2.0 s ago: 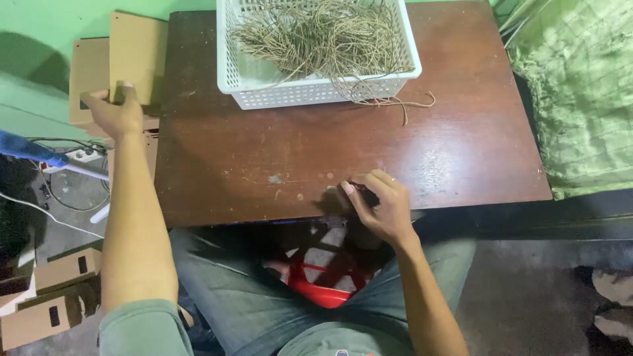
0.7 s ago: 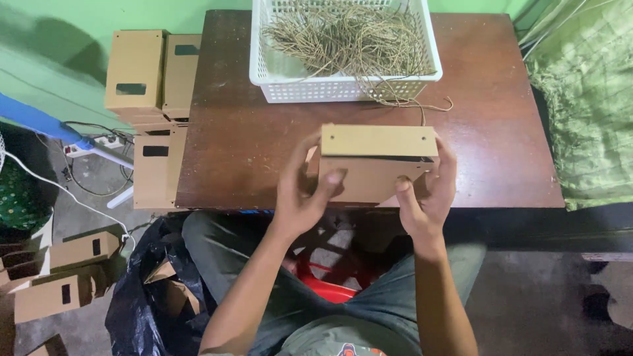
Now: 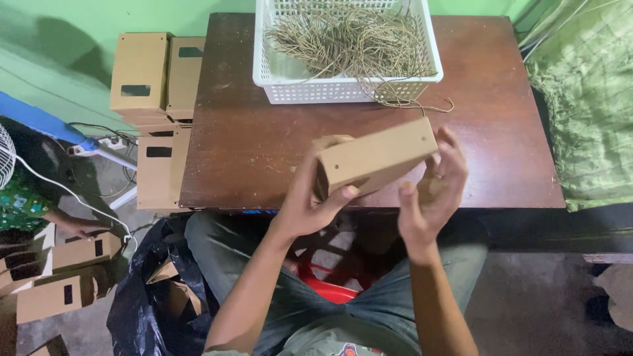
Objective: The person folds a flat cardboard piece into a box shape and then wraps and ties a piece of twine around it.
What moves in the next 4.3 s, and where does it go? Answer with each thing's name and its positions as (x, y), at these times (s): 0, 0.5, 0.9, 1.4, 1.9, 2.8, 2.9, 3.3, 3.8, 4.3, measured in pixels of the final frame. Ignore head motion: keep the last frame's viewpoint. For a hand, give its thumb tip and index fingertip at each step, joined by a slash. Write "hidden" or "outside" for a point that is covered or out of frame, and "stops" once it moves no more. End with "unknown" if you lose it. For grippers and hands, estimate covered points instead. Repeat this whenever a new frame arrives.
brown cardboard box with window: (376, 164) (393, 164) (401, 160) (412, 168) (441, 149) (416, 148) (416, 148) (421, 153) (371, 142) (377, 129)
left hand: (356, 187)/(343, 134) (353, 175)/(334, 165) (353, 160)/(339, 155) (376, 189)/(363, 178) (377, 166)/(386, 171) (389, 161)/(379, 164) (380, 156)/(376, 165) (351, 157)/(375, 159) (354, 151)/(337, 135) (296, 91)/(305, 77)
right hand: (404, 184)/(440, 141) (410, 178)/(422, 163) (420, 179)/(441, 146) (409, 185)/(406, 163) (434, 179)/(397, 174) (400, 168)/(402, 169) (410, 164)/(402, 168) (460, 161)/(405, 162) (415, 155)/(376, 143) (368, 171)/(386, 131)

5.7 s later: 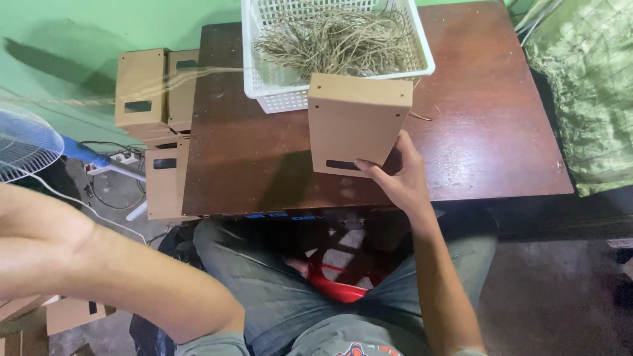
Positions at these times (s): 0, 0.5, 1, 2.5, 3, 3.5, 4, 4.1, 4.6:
brown cardboard box with window: (356, 125) (343, 129) stops
piece of twine: hidden hidden (168, 88) (215, 248) (337, 229) (363, 248) (360, 248) (354, 251) (355, 256)
right hand: (360, 161)/(378, 128) (410, 98)/(407, 80) (284, 96)/(285, 84) unknown

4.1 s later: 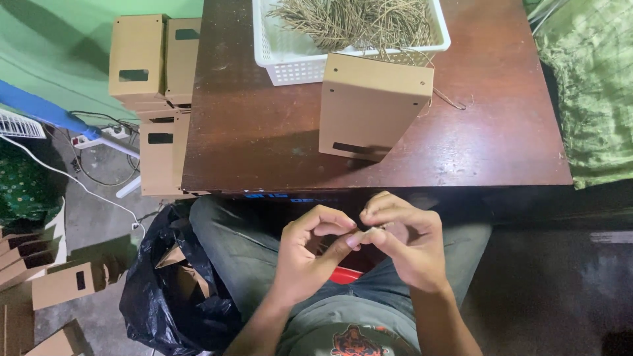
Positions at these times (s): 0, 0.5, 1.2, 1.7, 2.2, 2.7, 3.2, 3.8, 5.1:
brown cardboard box with window: (371, 107) (371, 107) (371, 107) (371, 107) (388, 111) (413, 139) (419, 146) (413, 154) (387, 159)
piece of twine: (368, 231) (369, 237) (481, 211) (390, 157) (374, 137) (386, 150) (390, 164) (375, 254) (323, 155)
left hand: (360, 238)/(352, 230) (366, 243)/(359, 232) (307, 220)/(307, 212) (341, 110)/(315, 76) (359, 111)/(348, 112) (382, 147)/(371, 143) (387, 163)/(376, 157) (382, 176)/(365, 136) (272, 132)/(280, 139)
right hand: (373, 230)/(367, 220) (377, 228)/(372, 230) (604, 195)/(613, 170) (396, 157)/(397, 163) (387, 135)/(384, 141) (406, 149)/(398, 161) (394, 150)/(398, 158) (373, 157)/(396, 148) (355, 172)/(370, 148)

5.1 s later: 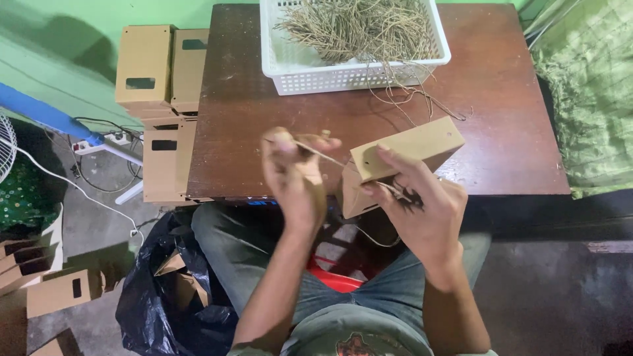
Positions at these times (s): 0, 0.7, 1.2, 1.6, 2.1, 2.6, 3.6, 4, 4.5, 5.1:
brown cardboard box with window: (396, 163) (395, 159) (376, 152) (373, 155) (375, 163) (367, 145) (380, 149) stops
piece of twine: (331, 160) (381, 180) (377, 167) (380, 166) (388, 168) (433, 169) (416, 143) (419, 144) (420, 145) (417, 150)
left hand: (283, 138)/(289, 144) (370, 178)/(360, 149) (343, 151)/(323, 111) (341, 151)/(336, 123) (376, 151)/(367, 143) (358, 118)/(355, 119) (377, 117)/(371, 129) (375, 118)/(369, 129) (377, 119)/(371, 130) (378, 122)/(373, 133)
right hand: (363, 177)/(377, 154) (399, 181)/(389, 145) (405, 145)/(420, 114) (392, 148)/(405, 129) (402, 145)/(407, 140) (549, 214)/(547, 236) (432, 156)/(437, 164) (433, 152)/(432, 169) (431, 154)/(428, 172) (428, 156)/(421, 167)

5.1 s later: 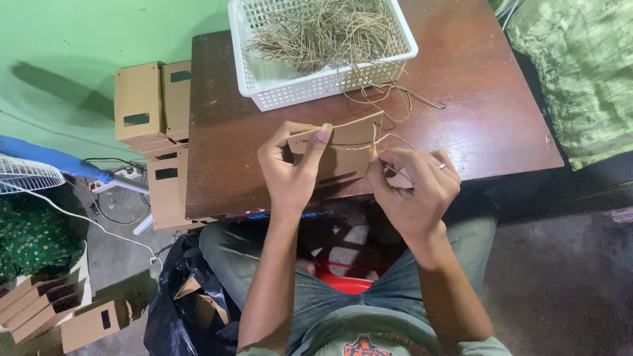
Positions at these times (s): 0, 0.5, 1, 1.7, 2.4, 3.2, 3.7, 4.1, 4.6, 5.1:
brown cardboard box with window: (343, 153) (344, 159) (361, 166) (361, 156) (366, 165) (366, 180) (345, 179) (343, 179) (333, 151) (350, 151)
piece of twine: (374, 144) (381, 154) (384, 155) (377, 149) (380, 148) (380, 202) (355, 148) (333, 136) (323, 197) (349, 162)
left hand: (329, 124)/(328, 135) (337, 148)/(336, 148) (344, 156)/(367, 145) (359, 119)/(364, 124) (367, 133)/(372, 131) (362, 166)/(377, 144) (276, 84)/(273, 84) (202, 90)/(195, 82) (289, 141)/(278, 120) (309, 159)/(309, 141)
right hand: (386, 149)/(379, 160) (383, 140)/(389, 130) (367, 159)/(378, 134) (380, 135)/(379, 140) (381, 139)/(381, 132) (385, 167)/(375, 150) (392, 174)/(395, 152) (388, 171)/(378, 166) (361, 169)/(358, 164) (338, 192)/(343, 188)

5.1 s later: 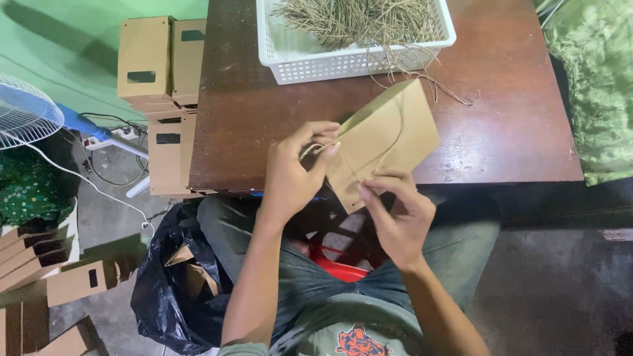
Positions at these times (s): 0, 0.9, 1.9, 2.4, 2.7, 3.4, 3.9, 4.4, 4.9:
piece of twine: (381, 153) (389, 229) (352, 185) (353, 182) (353, 181) (352, 182) (351, 184) (348, 191) (352, 190)
left hand: (338, 145)/(340, 126) (345, 167)/(350, 147) (345, 176)/(358, 154) (346, 175)/(357, 155) (347, 175)/(358, 154) (345, 181)/(352, 144) (348, 185)/(356, 146) (350, 190)/(355, 149) (350, 189)/(360, 154)
right hand: (364, 184)/(370, 180) (420, 169)/(416, 172) (362, 189)/(364, 197) (366, 187)/(369, 195) (362, 187)/(366, 195) (359, 191)/(359, 210) (360, 192)/(361, 203) (354, 196)/(353, 198) (359, 192)/(364, 203)

